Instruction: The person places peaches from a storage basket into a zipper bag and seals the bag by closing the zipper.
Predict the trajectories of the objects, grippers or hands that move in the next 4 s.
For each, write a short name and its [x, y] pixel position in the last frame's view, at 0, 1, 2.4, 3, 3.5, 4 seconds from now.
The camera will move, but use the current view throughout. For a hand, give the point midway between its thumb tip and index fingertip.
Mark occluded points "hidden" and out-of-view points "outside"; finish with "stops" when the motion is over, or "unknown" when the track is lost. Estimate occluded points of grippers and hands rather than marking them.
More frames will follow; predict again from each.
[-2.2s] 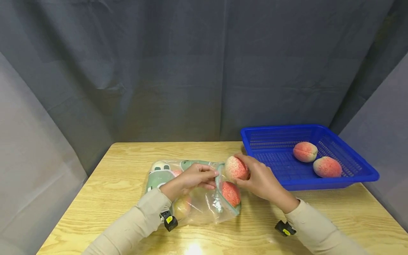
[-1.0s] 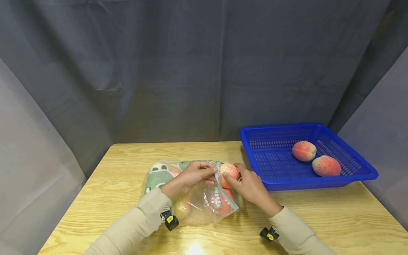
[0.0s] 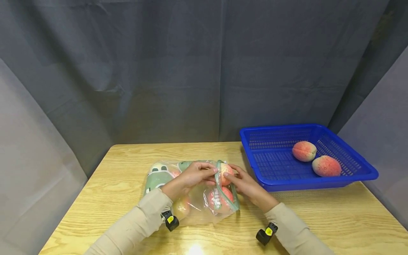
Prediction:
pink and yellow peach: [224, 174] [219, 176] [199, 174] hidden hidden hidden
left hand: [224, 171] [222, 173] [196, 156] [220, 171] stops
right hand: [232, 168] [238, 194] [229, 178] [242, 188] stops

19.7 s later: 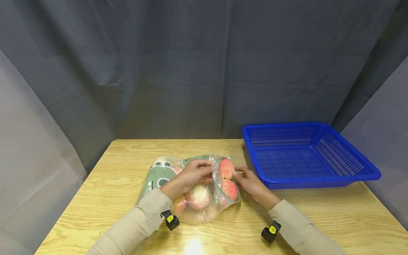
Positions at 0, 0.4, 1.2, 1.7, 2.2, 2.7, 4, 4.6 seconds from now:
pink and yellow peach: [228, 191] [228, 191] [211, 180] [210, 187] [210, 195] hidden [215, 195] [215, 195]
pink and yellow peach: [224, 169] [225, 170] [213, 159] [210, 162] [215, 168] [220, 172] stops
left hand: [221, 167] [221, 171] [201, 149] [205, 150] [230, 174] [243, 190] [227, 150] unknown
right hand: [239, 171] [242, 192] [232, 175] [238, 180] [241, 191] [241, 190] [234, 164] unknown

